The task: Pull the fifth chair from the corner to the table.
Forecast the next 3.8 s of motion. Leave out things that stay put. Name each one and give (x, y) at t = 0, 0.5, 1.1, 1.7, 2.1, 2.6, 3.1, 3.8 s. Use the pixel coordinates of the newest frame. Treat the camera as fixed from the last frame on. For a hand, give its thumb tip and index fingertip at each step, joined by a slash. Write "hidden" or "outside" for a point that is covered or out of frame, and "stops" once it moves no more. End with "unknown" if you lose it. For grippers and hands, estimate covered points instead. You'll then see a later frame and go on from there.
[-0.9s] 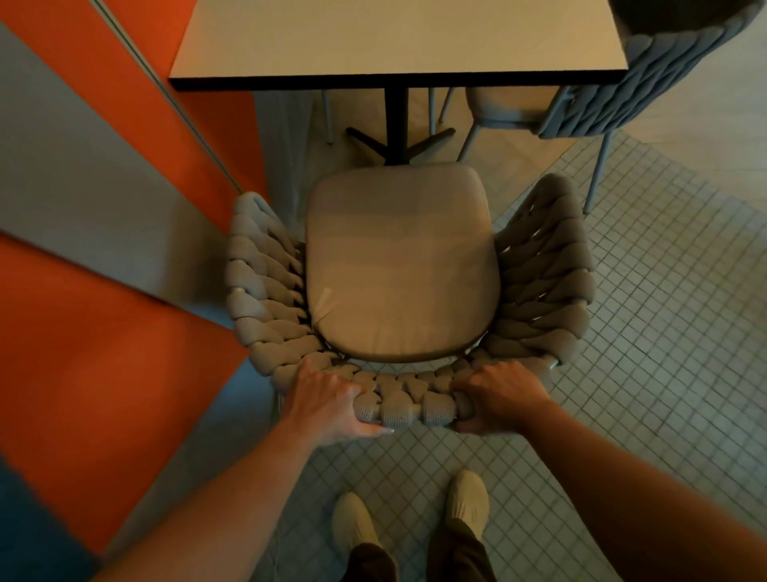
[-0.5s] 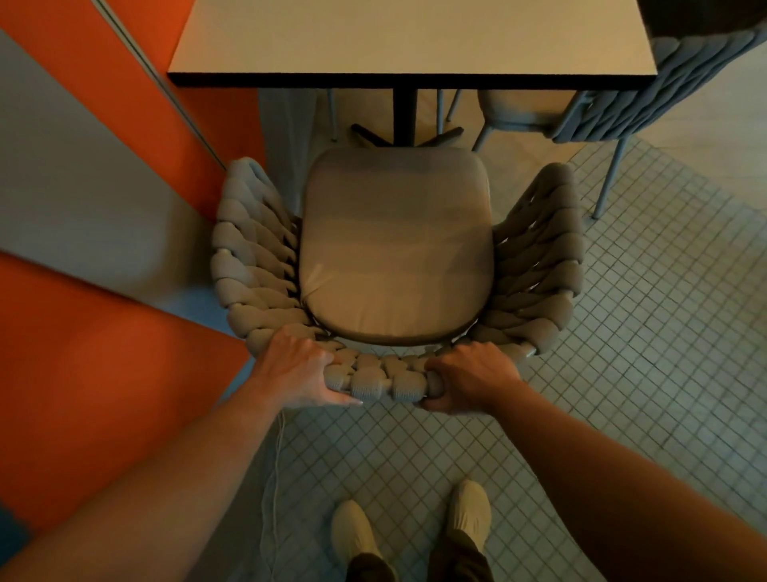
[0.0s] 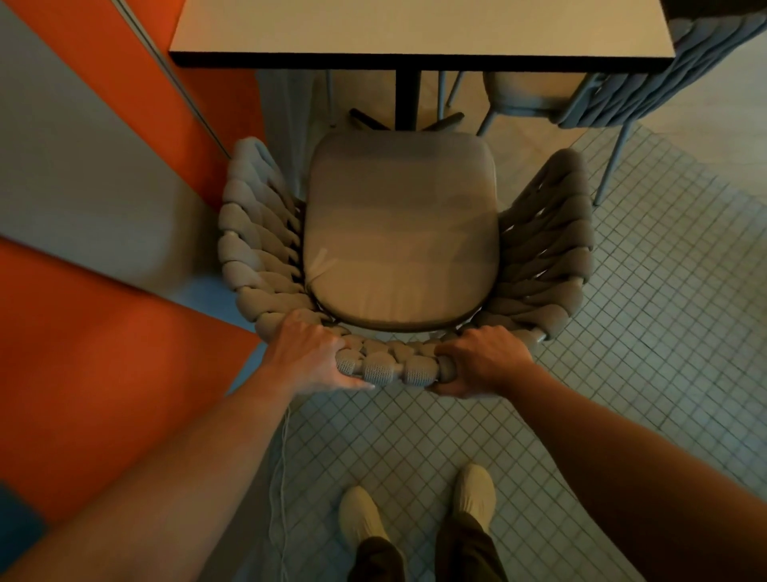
gray woven chair with seat cushion: (401, 252) (407, 260) (384, 248) (371, 222) (369, 223) (369, 222) (365, 225) (424, 172)
left hand: (375, 387)/(338, 355) (385, 396)/(341, 367) (361, 375)/(315, 350) (343, 338)/(314, 311) (341, 341)/(318, 311) (346, 343)/(326, 311) (362, 360)/(338, 325) (409, 347)/(359, 320)
right hand: (425, 383)/(439, 355) (434, 392)/(448, 363) (409, 370)/(422, 342) (391, 337)/(408, 317) (391, 339)/(408, 317) (392, 339)/(404, 310) (415, 356)/(431, 320) (449, 300)/(427, 263)

